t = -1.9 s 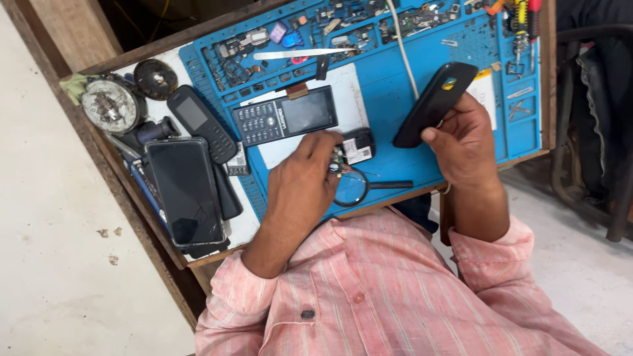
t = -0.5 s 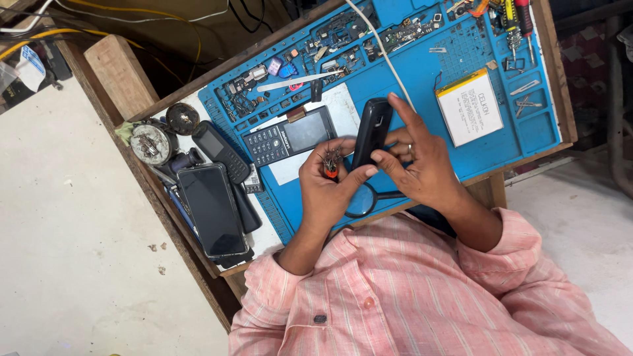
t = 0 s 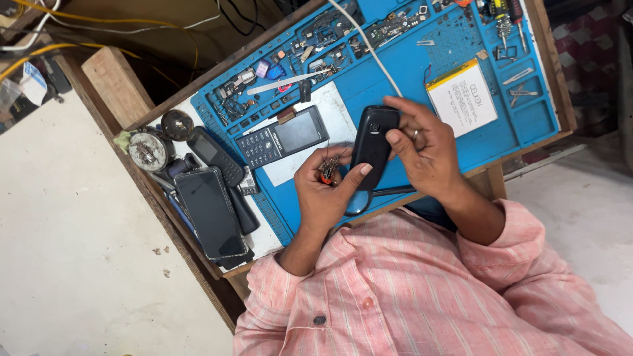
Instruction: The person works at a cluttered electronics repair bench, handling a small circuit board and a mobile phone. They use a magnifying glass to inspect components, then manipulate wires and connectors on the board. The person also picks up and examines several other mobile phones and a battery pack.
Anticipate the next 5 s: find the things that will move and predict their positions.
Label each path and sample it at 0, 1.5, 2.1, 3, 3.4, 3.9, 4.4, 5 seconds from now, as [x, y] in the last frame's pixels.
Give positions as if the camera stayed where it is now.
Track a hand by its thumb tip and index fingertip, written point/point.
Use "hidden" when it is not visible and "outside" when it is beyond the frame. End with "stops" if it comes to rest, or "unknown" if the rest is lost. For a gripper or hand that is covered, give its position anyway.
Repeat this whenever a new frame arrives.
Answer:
black rounded keypad phone: [373, 148] [362, 147] [368, 160] [369, 124] [344, 143] stops
black phone back cover: [373, 147] [364, 147] [370, 159] [374, 122] hidden hidden hidden hidden
small circuit board with rubber-banded wire bundle: [327, 173] [310, 186] [305, 177] [282, 171] [306, 173] [330, 165] [335, 169] [338, 165]
left hand: [365, 168]/[350, 150] [346, 172]/[330, 154] [336, 168]/[332, 156] [264, 163]/[288, 151] [291, 171]/[313, 155] [327, 183]/[317, 141] [337, 181]/[329, 161] [339, 183]/[322, 146]
right hand: [388, 133]/[389, 98] [404, 136]/[390, 114] [379, 185]/[380, 147] [378, 150]/[377, 143] [330, 200]/[333, 163] [344, 170]/[350, 161] [350, 174]/[355, 164] [350, 169]/[350, 156]

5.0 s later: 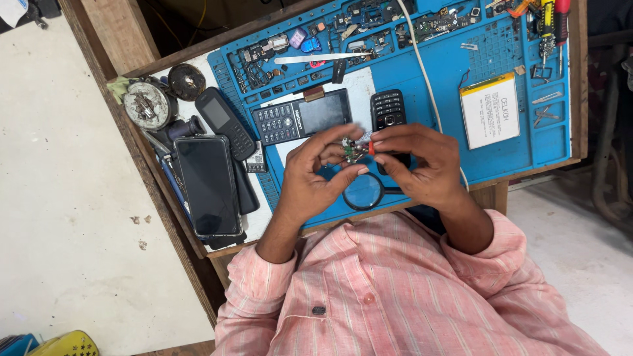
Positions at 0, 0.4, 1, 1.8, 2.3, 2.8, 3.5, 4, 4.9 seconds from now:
left hand: [363, 169]/[353, 126] [360, 166]/[347, 124] [361, 171]/[348, 131] [361, 172]/[340, 119] [352, 160]/[346, 144] [357, 161]/[354, 146] [357, 160]/[354, 146] [361, 163]/[357, 147] [365, 163]/[363, 149]
right hand: [376, 156]/[380, 142] [380, 154]/[383, 141] [380, 153]/[382, 141] [373, 158]/[376, 147] [393, 145]/[389, 134] [373, 156]/[375, 150] [369, 150]/[373, 144] [374, 154]/[374, 145] [379, 149]/[380, 144]

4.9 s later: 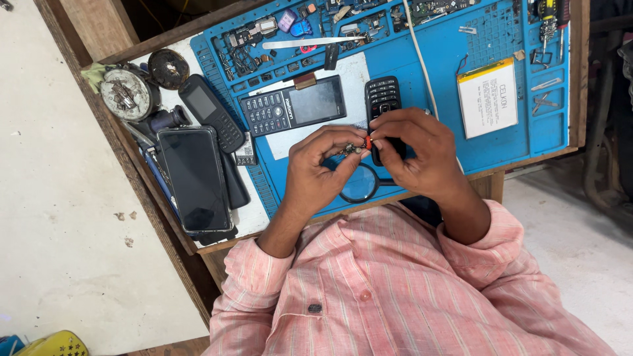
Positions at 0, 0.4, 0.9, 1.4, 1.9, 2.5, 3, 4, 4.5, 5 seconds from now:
small circuit board with rubber-banded wire bundle: [364, 144] [363, 144] [361, 140] [357, 137] [359, 139] [362, 143] [362, 143] [363, 134] [367, 130] [352, 121]
left hand: [363, 152]/[361, 138] [360, 151]/[359, 138] [356, 150]/[354, 137] [354, 148]/[347, 134] [355, 150]/[349, 135] [362, 155]/[356, 130] [360, 152]/[361, 135] [358, 142]/[357, 130] [363, 136]/[360, 124] [353, 130]/[344, 121]
right hand: [378, 138]/[379, 133] [378, 139]/[376, 135] [395, 126]/[391, 116] [400, 128]/[391, 119] [388, 137]/[387, 118] [374, 149]/[374, 133] [373, 146]/[373, 132] [365, 144]/[375, 133] [369, 149]/[380, 142] [392, 158]/[391, 155]

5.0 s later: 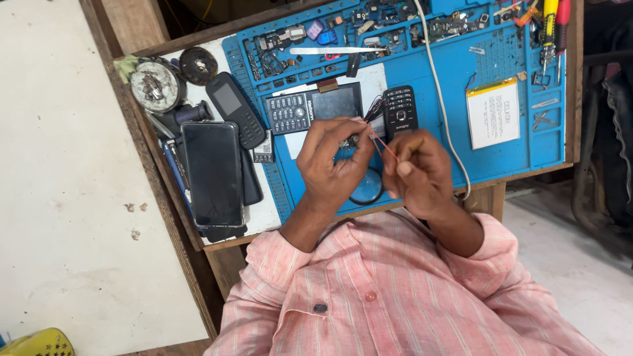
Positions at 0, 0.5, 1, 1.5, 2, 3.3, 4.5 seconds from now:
small circuit board with rubber-banded wire bundle: [366, 124] [346, 112] [370, 122] [370, 136] [381, 154] [365, 152] [390, 42]
left hand: [366, 132]/[359, 122] [343, 121]/[340, 108] [373, 131]/[371, 123] [381, 152]/[373, 148] [373, 180]/[378, 175] [371, 163]/[373, 145] [364, 164]/[360, 131]
right hand: [403, 160]/[402, 158] [439, 196]/[425, 219] [421, 222]/[420, 224] [453, 169]/[410, 129] [424, 167]/[388, 139] [388, 157]/[388, 135] [408, 54]/[419, 38]

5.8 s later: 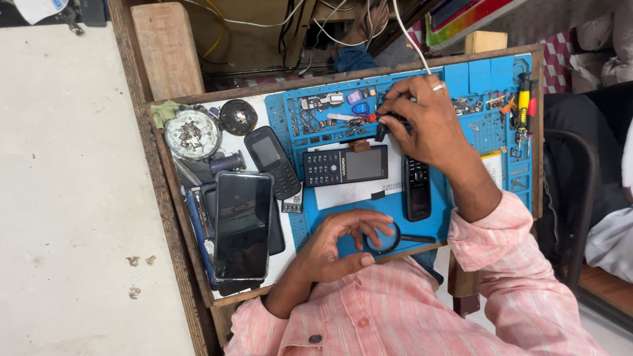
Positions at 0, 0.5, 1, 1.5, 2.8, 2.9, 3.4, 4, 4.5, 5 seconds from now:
small circuit board with rubber-banded wire bundle: [369, 119] [358, 112] [349, 112] stops
silver tweezers: [354, 118] [354, 118] [354, 118] [385, 113] [517, 106] [515, 107] [478, 98] [467, 103] stops
left hand: [371, 262]/[386, 219] [379, 263]/[392, 218] [383, 261]/[396, 217] [384, 262]/[396, 216] [396, 260]/[403, 214] [395, 260]/[402, 215] [401, 263]/[406, 216] [398, 263]/[404, 216] [400, 263]/[405, 215] [398, 257]/[401, 225]
right hand: [383, 121]/[384, 112] [371, 116]/[372, 103] [390, 130]/[392, 114] [407, 111]/[411, 106] [546, 111]/[542, 105] [544, 109]/[538, 104] [499, 97]/[491, 96] [519, 92]/[536, 70] [506, 86]/[524, 75] [428, 184]/[439, 149]

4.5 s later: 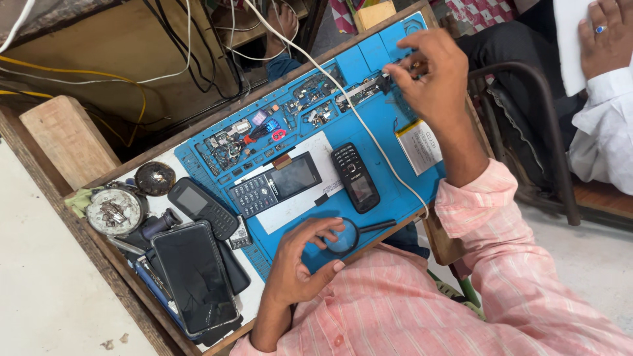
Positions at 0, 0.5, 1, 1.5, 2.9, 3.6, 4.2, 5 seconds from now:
dark blue rectangular keypad phone: [275, 185] [275, 185] [298, 180] [373, 130] [289, 194] [278, 194] [269, 194] [269, 194]
tablet LCD panel with white back: [292, 184] [292, 184] [292, 184] [288, 188] [107, 262] [271, 197] [451, 123] [484, 126]
left hand: [343, 264]/[338, 216] [342, 259]/[337, 227] [347, 251]/[337, 242] [306, 225]/[281, 191] [87, 311]/[123, 300] [243, 228]/[247, 212] [354, 218]/[342, 181] [412, 183]/[415, 125]
right hand: [392, 63]/[402, 48] [351, 179]/[347, 144] [323, 196]/[298, 155] [390, 149]/[409, 125] [311, 213]/[320, 181] [361, 212]/[354, 168] [478, 131]/[478, 97] [505, 147]/[515, 108]

